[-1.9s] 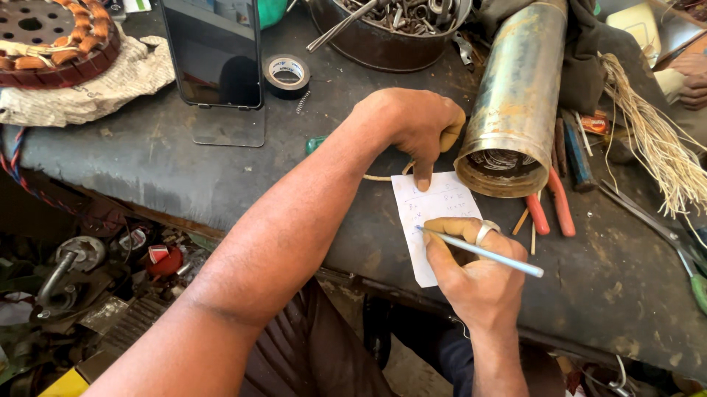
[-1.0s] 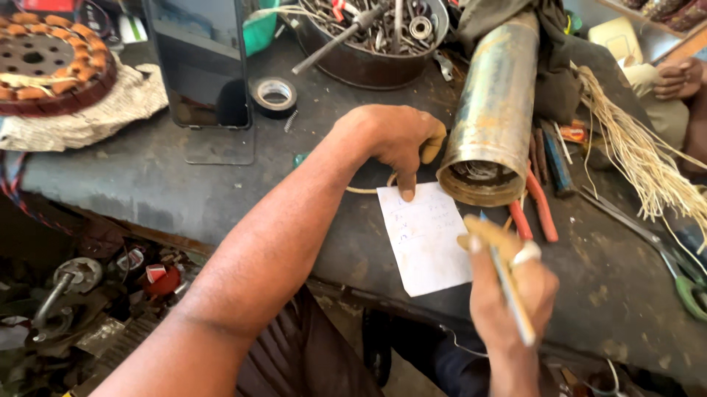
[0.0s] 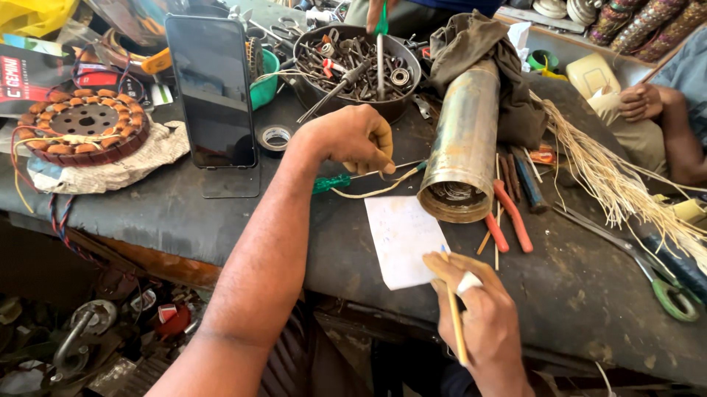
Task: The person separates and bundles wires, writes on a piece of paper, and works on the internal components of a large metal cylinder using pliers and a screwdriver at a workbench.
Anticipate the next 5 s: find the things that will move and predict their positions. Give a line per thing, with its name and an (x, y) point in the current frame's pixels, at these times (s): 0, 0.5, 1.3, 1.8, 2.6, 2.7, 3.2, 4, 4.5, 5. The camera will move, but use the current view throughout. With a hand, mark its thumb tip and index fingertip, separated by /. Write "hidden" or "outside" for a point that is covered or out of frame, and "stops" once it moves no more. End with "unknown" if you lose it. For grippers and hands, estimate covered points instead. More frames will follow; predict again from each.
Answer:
ballpoint pen: (455, 311) (424, 258) (341, 239) stops
white sheet of paper: (407, 240) (385, 214) stops
red-handled pliers: (506, 212) (506, 212) (506, 212) (506, 212) (506, 212) (506, 212) (503, 191) (466, 272) (452, 254) (467, 253)
left hand: (388, 168)/(379, 165) (395, 172)/(378, 165) (404, 131)/(388, 119) (420, 111)/(402, 105) (435, 103)/(422, 98) (432, 102)/(419, 98) (440, 116)/(426, 110) (464, 159)/(453, 138) (467, 170)/(458, 141) (455, 199)/(470, 148)
right hand: (437, 281)/(431, 255) (422, 246)/(411, 209) (530, 281)/(536, 270) (537, 290)/(543, 284) (528, 269)/(531, 269) (519, 267)/(524, 266) (483, 203)/(504, 204) (497, 327)/(489, 317) (478, 297)/(474, 295) (479, 268)/(465, 255)

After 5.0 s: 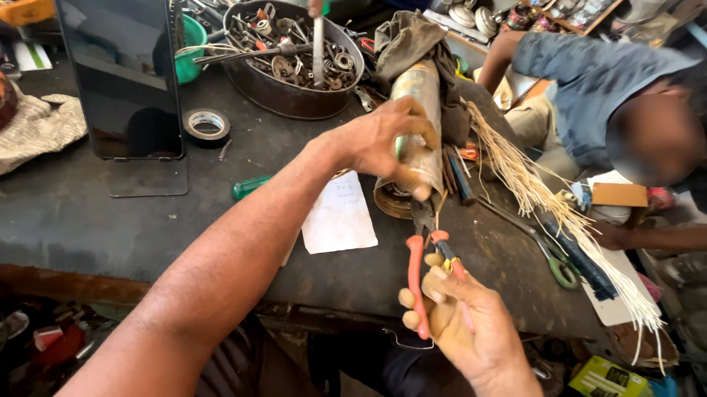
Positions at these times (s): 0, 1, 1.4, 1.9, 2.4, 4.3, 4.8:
red-handled pliers: (431, 256) (455, 235) (457, 237) (450, 252) (455, 236) outside (541, 302)
left hand: (418, 199)/(432, 147) (388, 194)/(442, 154) (390, 196)/(444, 155) (405, 203)/(442, 156) (392, 198)/(438, 137) (400, 188)/(435, 129) (420, 144)/(419, 114)
right hand: (444, 271)/(428, 257) (484, 283)/(481, 269) (472, 274)/(475, 272) (467, 264)/(462, 274) (464, 295)/(458, 272) outside (555, 344)/(563, 334)

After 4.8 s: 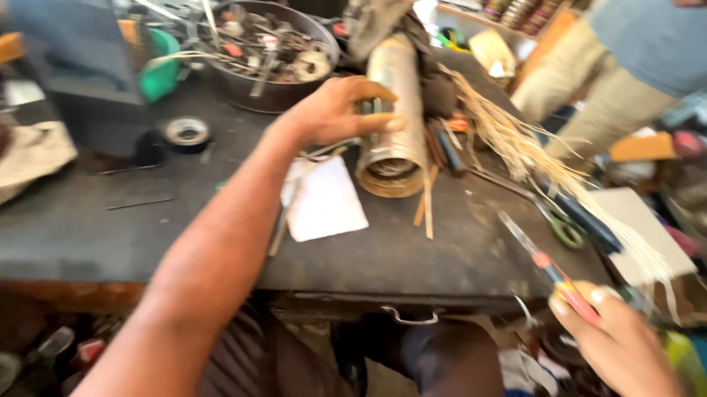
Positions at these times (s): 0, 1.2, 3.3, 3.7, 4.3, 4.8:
ballpoint pen: (283, 221) (283, 221) hidden hidden (238, 180) (172, 177)
red-handled pliers: (548, 268) (490, 224) stops
left hand: (393, 127)/(391, 99) (354, 58)/(341, 60) unknown
right hand: (559, 305)/(568, 295) (312, 229)/(307, 213) (459, 267)/(475, 264) (454, 279)/(462, 280) (330, 273)/(348, 242) (298, 238)/(309, 214)

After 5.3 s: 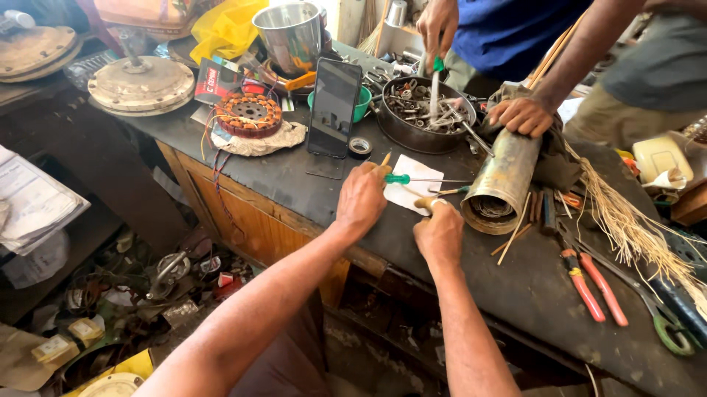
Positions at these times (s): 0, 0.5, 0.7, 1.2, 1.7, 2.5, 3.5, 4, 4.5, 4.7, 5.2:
ballpoint pen: (382, 164) (383, 153) (385, 153) (355, 160) (360, 166) (367, 176) stops
white sheet of paper: (413, 184) (413, 184) (393, 181) (374, 178) (381, 179) stops
left hand: (380, 181)/(387, 170) (380, 170)/(387, 158) (380, 168)/(387, 155) (345, 172)/(350, 164) (362, 178)/(364, 172) (287, 243)/(289, 243) (341, 272)/(333, 255) (259, 340)/(252, 335) (295, 310)/(286, 309) (339, 292)/(333, 281) (320, 251)/(315, 252)
right hand: (431, 218)/(421, 202) (430, 206)/(422, 201) (412, 205)/(399, 196) (392, 203)/(374, 193) (438, 277)/(437, 265) outside outside/(540, 391) outside outside outside (490, 346)/(472, 341)

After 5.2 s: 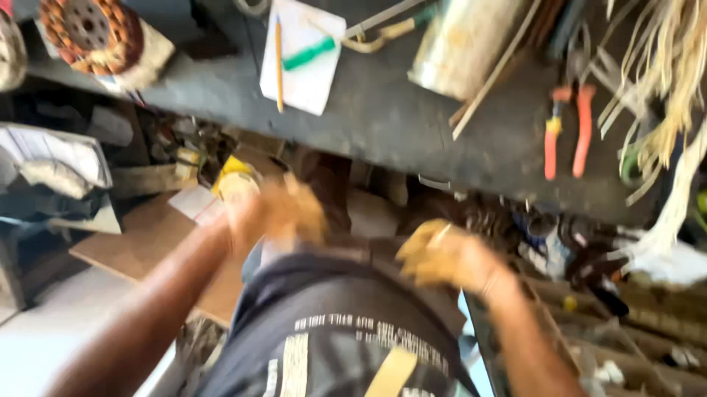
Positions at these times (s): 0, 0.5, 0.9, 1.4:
left hand: (263, 182)/(265, 177) (248, 168)/(259, 165) (243, 170)/(246, 169) (240, 173)/(246, 172)
right hand: (449, 236)/(434, 231) (426, 233)/(418, 223) (452, 246)/(444, 232) (478, 249)/(474, 238)

